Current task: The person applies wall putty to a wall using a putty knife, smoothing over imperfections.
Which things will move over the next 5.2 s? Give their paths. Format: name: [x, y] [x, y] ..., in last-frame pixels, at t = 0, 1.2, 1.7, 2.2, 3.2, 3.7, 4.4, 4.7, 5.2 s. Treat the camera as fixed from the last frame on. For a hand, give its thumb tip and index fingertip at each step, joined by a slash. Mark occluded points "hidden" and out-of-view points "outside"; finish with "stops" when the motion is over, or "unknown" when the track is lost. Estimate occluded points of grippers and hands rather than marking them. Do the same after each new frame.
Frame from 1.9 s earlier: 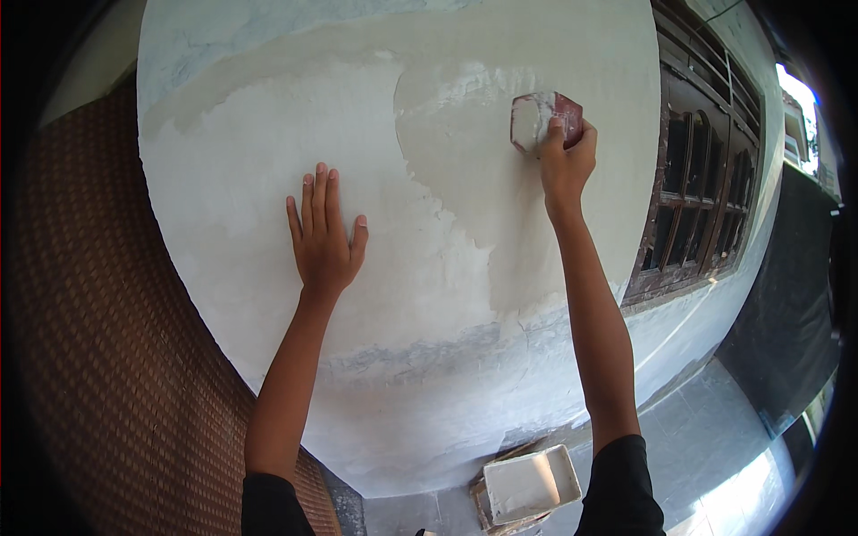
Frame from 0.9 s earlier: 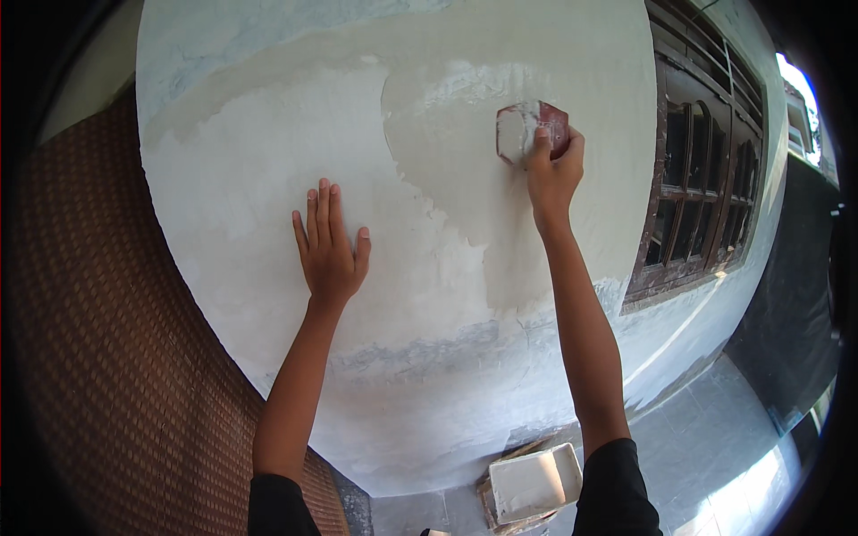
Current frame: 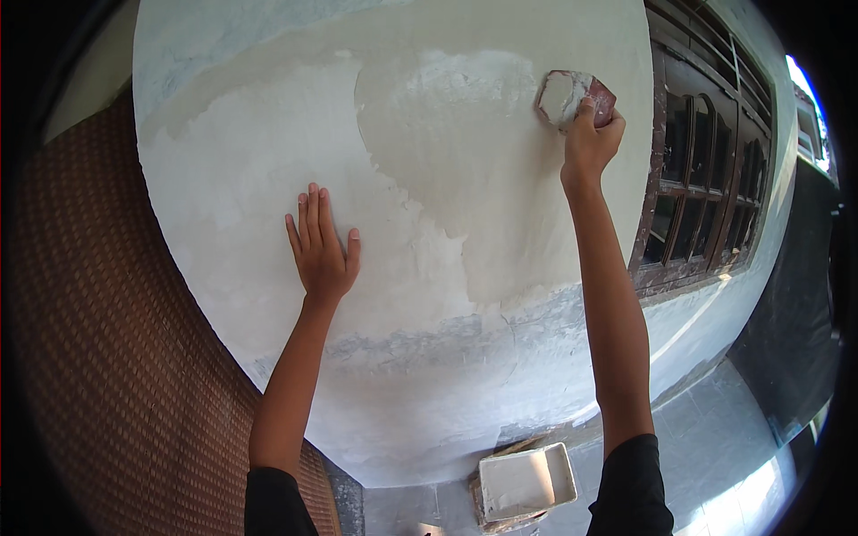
red plastic putty scraper: [574, 102] [442, 97] [410, 158] [578, 142] [548, 398] [532, 490] [507, 497] [502, 505] [502, 513]
right hand: [590, 103]/[594, 107] [450, 95]/[468, 81] [414, 158]/[428, 135] [588, 140]/[596, 145] [557, 392]/[553, 392] [536, 485]/[537, 484] [513, 495]/[511, 491] [508, 505]/[502, 501] [508, 512]/[503, 510]

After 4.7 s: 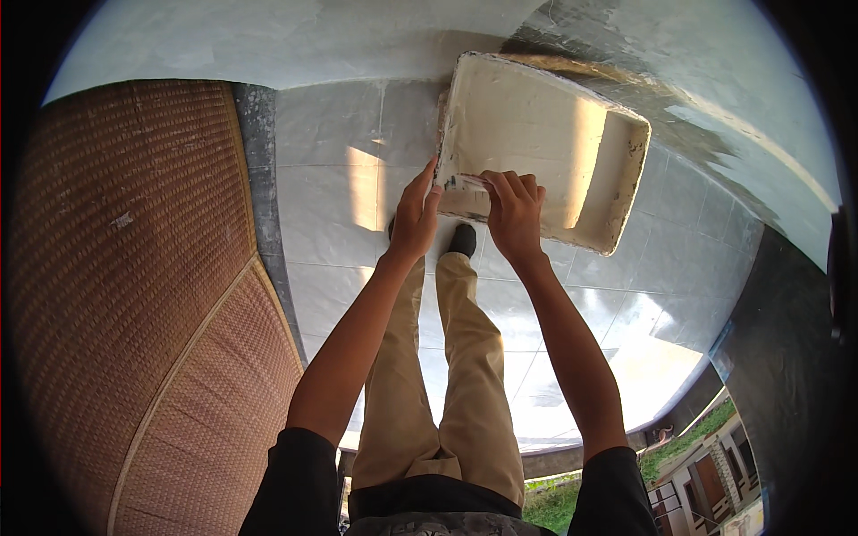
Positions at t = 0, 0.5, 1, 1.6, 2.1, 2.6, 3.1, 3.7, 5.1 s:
red plastic putty scraper: [480, 182] [473, 200] [483, 186] [516, 181] hidden hidden hidden hidden hidden
right hand: [492, 188]/[484, 176] [486, 202]/[477, 194] [490, 180]/[486, 169] [528, 169]/[514, 162] unknown

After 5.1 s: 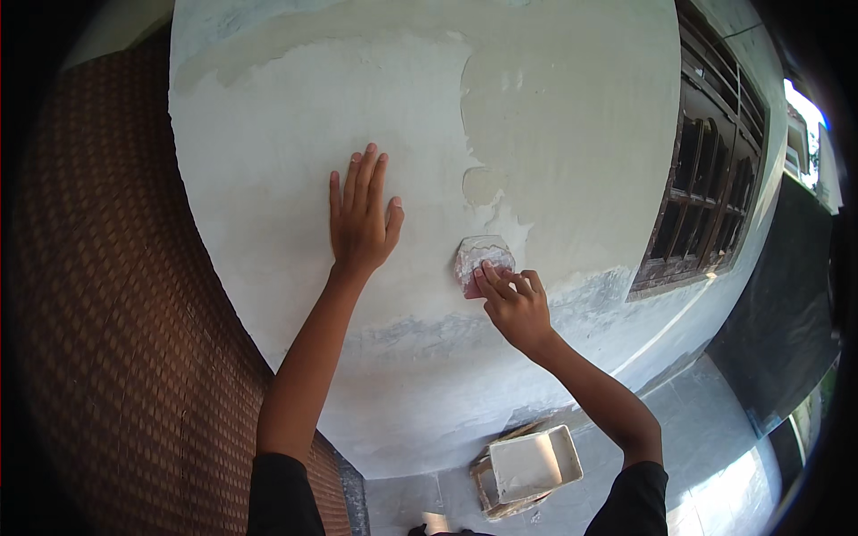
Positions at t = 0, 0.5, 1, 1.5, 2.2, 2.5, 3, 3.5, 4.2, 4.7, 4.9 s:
red plastic putty scraper: [483, 265] [501, 230] [500, 174] [524, 182] [497, 180] [497, 163] [494, 178] [504, 189] [572, 156] [564, 187] [503, 202]
right hand: [493, 293]/[481, 272] [507, 233]/[509, 225] [506, 177]/[518, 165] [531, 180]/[538, 179] [506, 182]/[515, 171] [505, 164]/[513, 150] [506, 175]/[516, 165] [514, 187]/[526, 184] [574, 154]/[575, 159] [565, 184]/[566, 190] [508, 203]/[521, 197]

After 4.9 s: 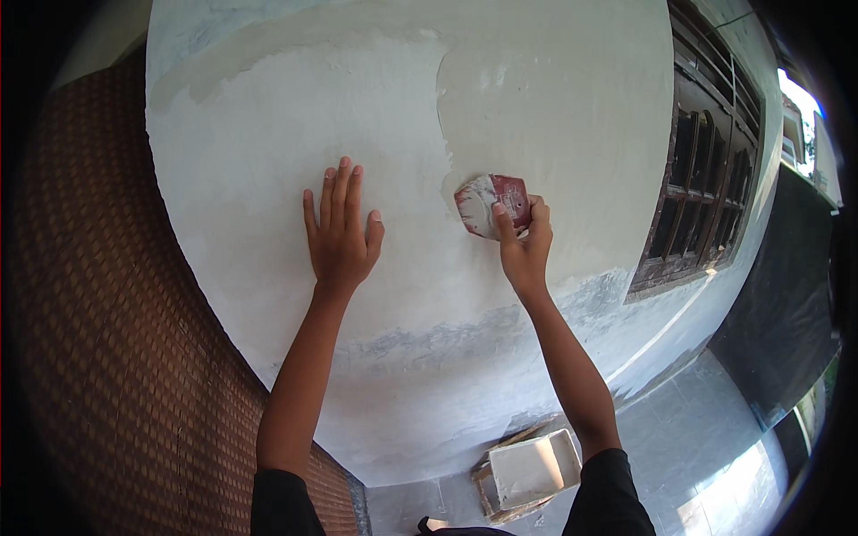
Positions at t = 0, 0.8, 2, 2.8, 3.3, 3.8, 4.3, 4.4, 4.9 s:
red plastic putty scraper: [492, 206] [491, 192] [483, 181] [539, 188] [522, 150] [550, 190] [577, 211] [587, 229] [574, 286]
right hand: [496, 207]/[511, 200] [492, 195]/[510, 191] [487, 185]/[503, 180] [547, 186]/[551, 189] [530, 151]/[538, 148] [560, 187]/[561, 189] [584, 210]/[583, 215] [594, 226]/[592, 230] [586, 287]/[582, 289]

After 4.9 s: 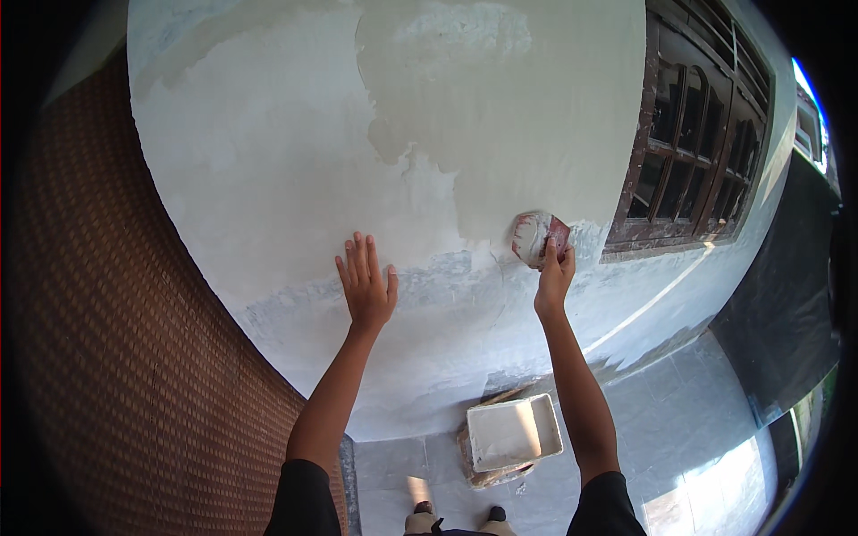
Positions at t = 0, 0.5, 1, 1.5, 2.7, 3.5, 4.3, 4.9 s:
red plastic putty scraper: [539, 239] [536, 335] [534, 419] [525, 451] [510, 458] [519, 454] [544, 378] [474, 233]
left hand: [389, 269]/[367, 237] [444, 359]/[430, 332] [471, 447]/[460, 430] [478, 479]/[465, 467] [480, 472]/[464, 460] [477, 475]/[464, 463] [462, 397]/[447, 378] [367, 244]/[348, 206]
right hand: [552, 240]/[548, 242] [546, 331]/[542, 331] [543, 413]/[539, 413] [530, 445]/[530, 444] [516, 454]/[512, 452] [517, 448]/[516, 447] [554, 371]/[543, 365] [490, 240]/[478, 222]

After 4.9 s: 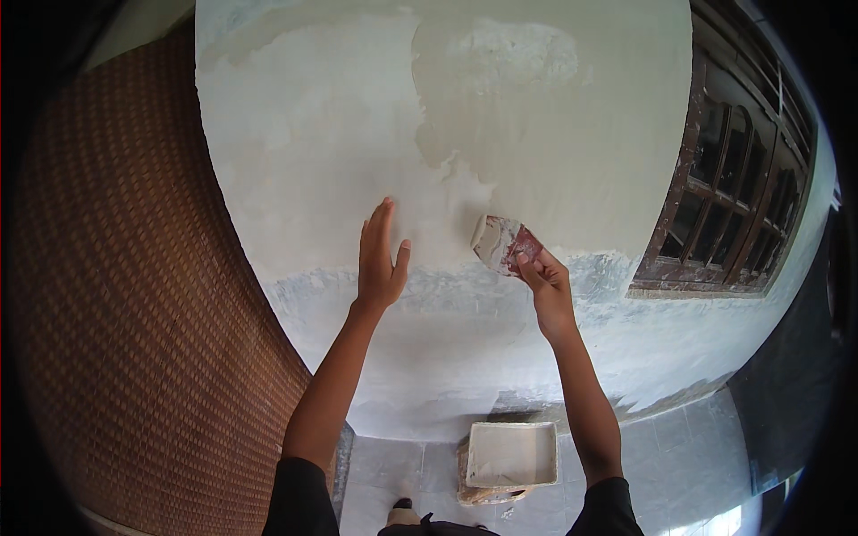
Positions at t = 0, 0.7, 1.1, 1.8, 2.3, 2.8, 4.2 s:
red plastic putty scraper: [505, 247] [471, 187] [475, 198] [467, 221] [490, 182] [474, 174] [496, 190]
left hand: [402, 241]/[390, 202] [395, 182]/[390, 145] stops
right hand: [519, 255]/[511, 237] [474, 214]/[465, 190] [478, 224]/[466, 200] [482, 234]/[477, 222] [498, 183]/[510, 165] [482, 176]/[489, 155] [504, 189]/[522, 181]

